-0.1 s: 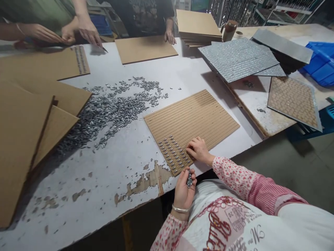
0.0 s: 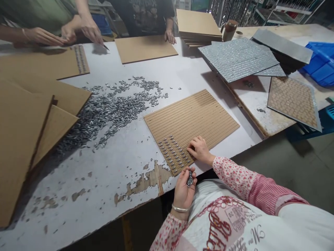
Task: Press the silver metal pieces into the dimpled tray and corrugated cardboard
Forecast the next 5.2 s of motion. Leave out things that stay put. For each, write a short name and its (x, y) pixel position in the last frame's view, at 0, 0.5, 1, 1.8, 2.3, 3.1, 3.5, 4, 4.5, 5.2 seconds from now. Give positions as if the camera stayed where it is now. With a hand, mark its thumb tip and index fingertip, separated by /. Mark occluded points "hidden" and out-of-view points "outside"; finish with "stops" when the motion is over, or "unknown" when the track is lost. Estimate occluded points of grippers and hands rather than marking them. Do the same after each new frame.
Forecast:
handful of silver metal pieces: (190, 178) (188, 180) (187, 177) (189, 179) (188, 180) (187, 177) (186, 178) (186, 177) stops
left hand: (189, 170)/(189, 168) (188, 168)/(187, 169) (187, 170)/(186, 165) (189, 170)/(188, 167) (186, 169)/(187, 166) (185, 168)/(186, 166) (185, 168)/(186, 165) (183, 165)/(185, 163) (184, 169)/(185, 164) (182, 168)/(183, 165)
right hand: (187, 149)/(189, 149) (190, 169)/(189, 168) (186, 146)/(188, 147) (186, 146)/(189, 146) (186, 146)/(189, 145) (185, 144)/(183, 145) (184, 144)/(184, 145) (184, 160)/(185, 160) (181, 141)/(182, 142) (181, 147)/(184, 147)

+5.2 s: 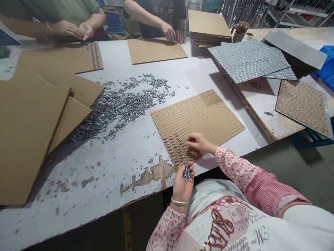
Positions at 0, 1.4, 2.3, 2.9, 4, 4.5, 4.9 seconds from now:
handful of silver metal pieces: (187, 172) (187, 176) (192, 174) (195, 176) stops
left hand: (186, 165)/(186, 162) (185, 164)/(186, 163) (191, 165)/(192, 163) (196, 167)/(195, 165) stops
right hand: (185, 144)/(188, 144) (186, 139)/(188, 139) (202, 149)/(202, 149) (202, 152)/(203, 152) (200, 149)/(200, 150) (198, 166)/(197, 164) (201, 146)/(200, 146)

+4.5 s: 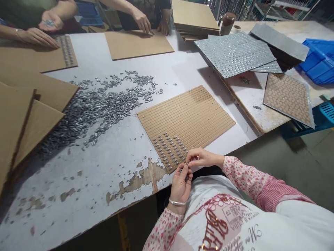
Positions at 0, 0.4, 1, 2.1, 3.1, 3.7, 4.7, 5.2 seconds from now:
right hand: (189, 166)/(189, 164) (192, 145)/(191, 145) (190, 144)/(192, 145) (191, 142)/(190, 143) (185, 149)/(186, 148) (187, 163)/(186, 161) (186, 145)/(188, 146) (184, 150)/(186, 151)

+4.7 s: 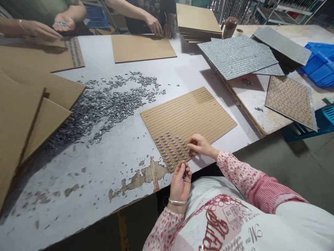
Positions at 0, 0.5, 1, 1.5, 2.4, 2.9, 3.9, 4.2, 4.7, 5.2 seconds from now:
handful of silver metal pieces: (185, 175) (184, 173) (185, 172) (187, 175) (187, 174) (189, 176) stops
left hand: (184, 164)/(184, 162) (183, 164)/(184, 160) (185, 167)/(186, 162) (187, 167)/(186, 164) (186, 163)/(186, 163) (189, 166)/(191, 164) (193, 168)/(193, 166) stops
right hand: (187, 145)/(189, 146) (185, 150)/(187, 151) (188, 137)/(189, 139) (187, 137)/(189, 137) (190, 157)/(189, 155) (201, 145)/(202, 146) (200, 147)/(200, 148) (200, 146)/(201, 147) (195, 162)/(195, 162) (199, 144)/(199, 145)

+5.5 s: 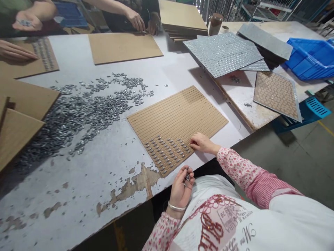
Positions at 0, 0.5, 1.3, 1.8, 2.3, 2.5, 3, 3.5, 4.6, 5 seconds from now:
left hand: (188, 170)/(187, 167) (187, 169)/(187, 166) (185, 165)/(185, 165) (184, 168)/(185, 164) (185, 169)/(185, 167) (184, 169)/(185, 166) (182, 167)/(184, 165) (182, 164)/(182, 164) (184, 168)/(184, 165) (183, 170)/(183, 167)
right hand: (191, 145)/(192, 145) (192, 147)/(194, 147) (189, 153)/(190, 152) (190, 143)/(191, 144) (190, 142)/(191, 142) (187, 147)/(189, 146) (190, 141)/(191, 142) (188, 151)/(188, 149) (188, 138)/(188, 139) (192, 142)/(188, 136)

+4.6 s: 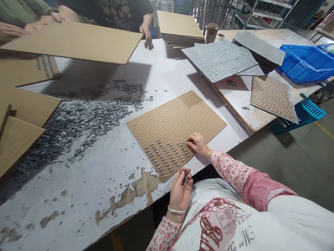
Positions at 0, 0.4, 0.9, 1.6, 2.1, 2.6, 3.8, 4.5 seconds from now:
handful of silver metal pieces: (185, 179) (184, 184) (176, 185) (172, 183) (171, 184) (172, 181) (169, 183) (162, 179)
grooved corrugated cardboard sheet with rows of metal pieces: (176, 132) (176, 135) (173, 140) stops
left hand: (185, 172)/(184, 169) (184, 174)/(183, 171) (174, 173)/(174, 173) (171, 176)/(172, 170) (169, 173)/(169, 172) (170, 176)/(171, 169) (168, 174)/(167, 172) (162, 176)/(159, 168)
right hand: (188, 142)/(188, 142) (192, 146)/(187, 140) (176, 173)/(176, 171) (173, 150)/(176, 150) (170, 169)/(171, 167) (172, 149)/(172, 150) (164, 154)/(167, 151) (162, 151)/(165, 152)

